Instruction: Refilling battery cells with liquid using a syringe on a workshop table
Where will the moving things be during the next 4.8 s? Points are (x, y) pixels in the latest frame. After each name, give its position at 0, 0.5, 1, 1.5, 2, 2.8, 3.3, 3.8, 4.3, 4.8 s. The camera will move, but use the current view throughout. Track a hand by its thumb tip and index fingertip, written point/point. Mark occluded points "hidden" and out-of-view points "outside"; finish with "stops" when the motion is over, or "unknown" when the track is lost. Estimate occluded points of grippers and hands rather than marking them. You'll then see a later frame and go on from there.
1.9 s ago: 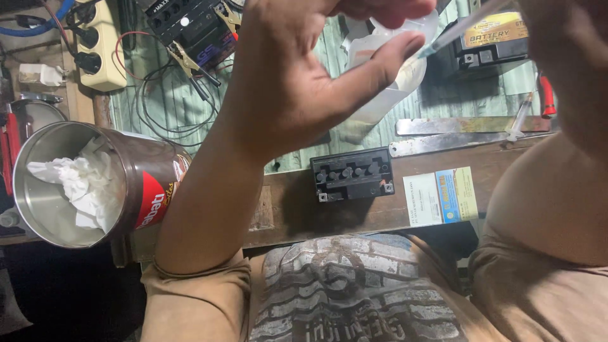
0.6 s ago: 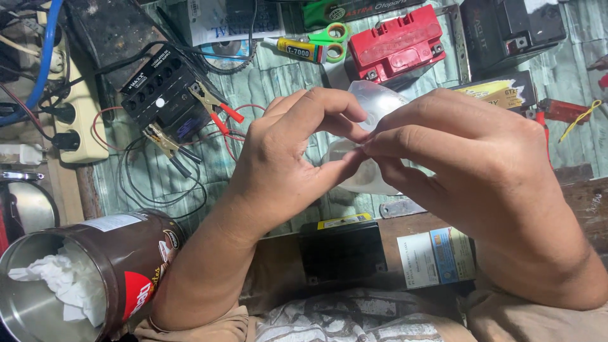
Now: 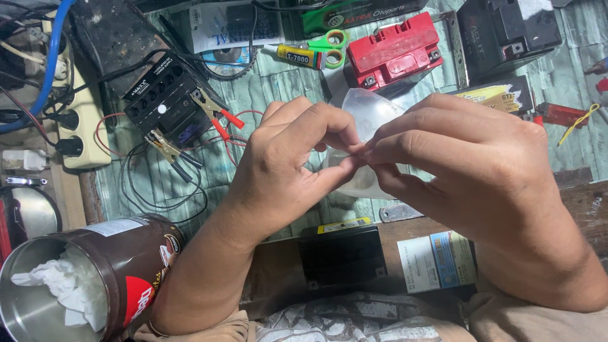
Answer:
left hand: (356, 158)/(351, 143) (361, 159)/(351, 149) (366, 156)/(349, 151) (368, 157)/(348, 153) (374, 158)/(341, 153) (370, 158)/(349, 154) (371, 158)/(349, 149) (372, 160)/(347, 152) (367, 157)/(349, 153) (362, 157)/(349, 152)
right hand: (367, 148)/(363, 159) (370, 146)/(375, 159) (368, 147)/(379, 157) (366, 150)/(382, 153) (364, 150)/(382, 150) (364, 150)/(389, 149) (362, 147)/(396, 139) (367, 149)/(396, 142) (369, 152)/(403, 144) (373, 160)/(404, 140)

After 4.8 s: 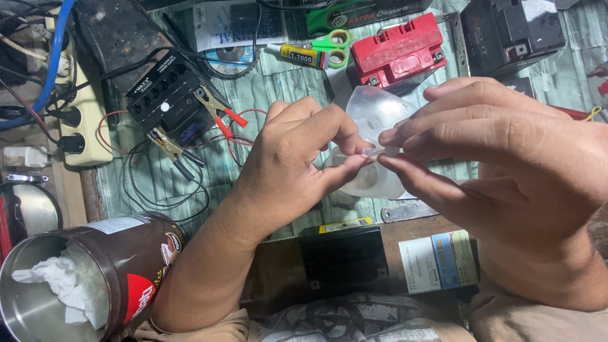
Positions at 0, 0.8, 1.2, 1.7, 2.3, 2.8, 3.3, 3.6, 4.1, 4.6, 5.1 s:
thin clear syringe with white plunger: (374, 151) (376, 151) (376, 152) (375, 153) (372, 161) (384, 207) (549, 250) (490, 305) (456, 281) (439, 290) (425, 298)
left hand: (366, 155)/(353, 150) (362, 156)/(353, 150) (366, 155)/(348, 150) (365, 154)/(349, 149) (369, 164)/(346, 155) (369, 208)/(340, 193) (335, 240)/(310, 233) (359, 239)/(335, 236) (368, 243)/(342, 229) (341, 189)/(327, 182) (348, 232)/(336, 219)
right hand: (379, 158)/(411, 138) (385, 163)/(421, 150) (390, 163)/(432, 162) (388, 163)/(435, 173) (382, 178)/(397, 126) (374, 201)/(475, 239) (572, 242)/(579, 250) (454, 286)/(496, 316) (432, 278)/(438, 271) (419, 274)/outside (408, 281)/outside

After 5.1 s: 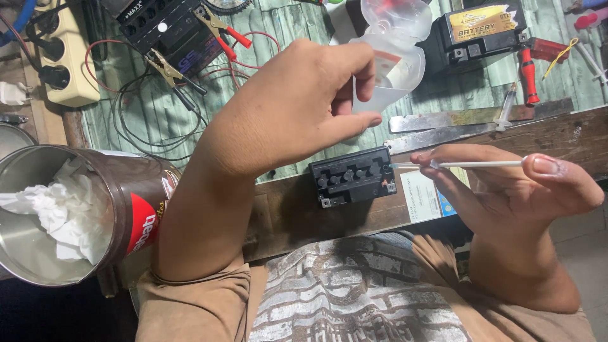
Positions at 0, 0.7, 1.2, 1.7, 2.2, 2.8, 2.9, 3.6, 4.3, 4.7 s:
thin clear syringe with white plunger: (448, 165) (447, 166) (443, 165) (441, 165) (440, 166) (437, 166) (437, 166) (430, 165) stops
left hand: (369, 121)/(358, 101) (331, 153)/(337, 146) (335, 141)/(333, 142) (323, 131)/(327, 140) stops
right hand: (426, 168)/(521, 176) (432, 167)/(520, 173) (424, 172)/(513, 177) (430, 170)/(508, 161) (433, 168)/(506, 175) (427, 160)/(508, 169) (427, 161)/(508, 170) (419, 172)/(489, 169) (420, 173)/(486, 166) (422, 173)/(486, 165)

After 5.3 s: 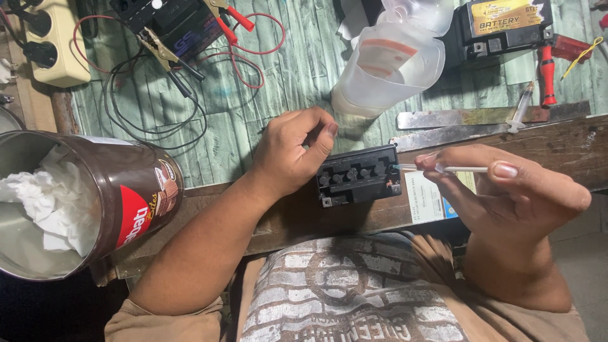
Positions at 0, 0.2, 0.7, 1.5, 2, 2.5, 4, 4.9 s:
thin clear syringe with white plunger: (440, 168) (440, 169) (438, 170) (436, 170) (435, 171) (434, 170) (446, 170) (459, 10)
left hand: (331, 129)/(331, 135) (331, 130)/(331, 136) (331, 129)/(331, 135) (330, 130)/(332, 136) (330, 129)/(332, 135) (331, 130)/(332, 134) (331, 128)/(331, 135) outside
right hand: (432, 175)/(509, 174) (430, 177)/(507, 172) (431, 175)/(504, 179) (431, 178)/(484, 172) (431, 178)/(481, 173) (431, 179)/(472, 173) (453, 168)/(485, 172) outside

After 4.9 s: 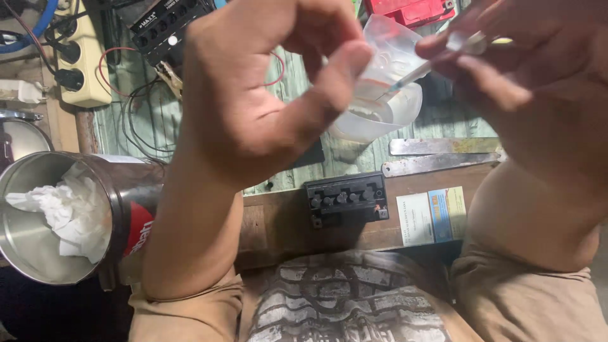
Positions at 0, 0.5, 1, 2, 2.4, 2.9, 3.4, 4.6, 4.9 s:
thin clear syringe with white plunger: (432, 63) (396, 67) (388, 70) (388, 69) (387, 69) (388, 67) stops
left hand: (360, 54)/(353, 58) (376, 87)/outside (386, 81)/outside (388, 77)/(392, 45) (392, 80)/(388, 51) (387, 83)/(381, 58) (382, 84)/(377, 62) (382, 81)/(379, 64) (375, 85)/(378, 64)
right hand: (445, 54)/(455, 43) (384, 67)/(401, 58) (395, 69)/(398, 64) (393, 58)/(395, 65) (395, 52)/(400, 65) (395, 52)/(402, 64) (394, 53)/(403, 63) (395, 51)/(416, 57) (402, 51)/(417, 57)

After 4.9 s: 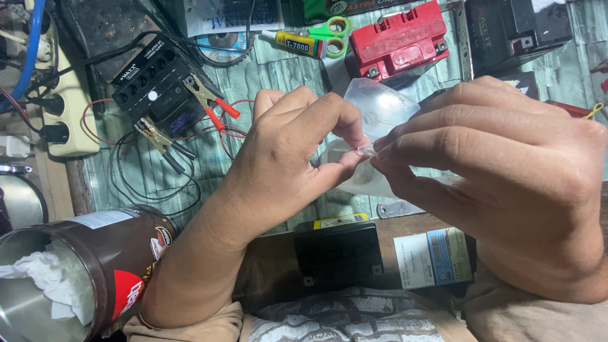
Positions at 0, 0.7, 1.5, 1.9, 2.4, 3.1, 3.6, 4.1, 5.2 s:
thin clear syringe with white plunger: (367, 150) (367, 150) (370, 151) (370, 151) (372, 151) (372, 151) (372, 152) (366, 149) (515, 286)
left hand: (355, 153)/(353, 141) (356, 154)/(352, 142) (360, 154)/(353, 142) (359, 153)/(353, 141) (360, 152)/(353, 141) (357, 153)/(352, 141) (355, 152)/(351, 140) (365, 153)/(351, 137) (394, 325)/outside
right hand: (372, 149)/(389, 157) (378, 162)/(395, 156) (382, 167)/(396, 159) (384, 171)/(397, 163) (384, 179)/(399, 162) (382, 179)/(407, 169) (392, 181)/(420, 170) (375, 170)/(395, 139) (523, 282)/(545, 295)

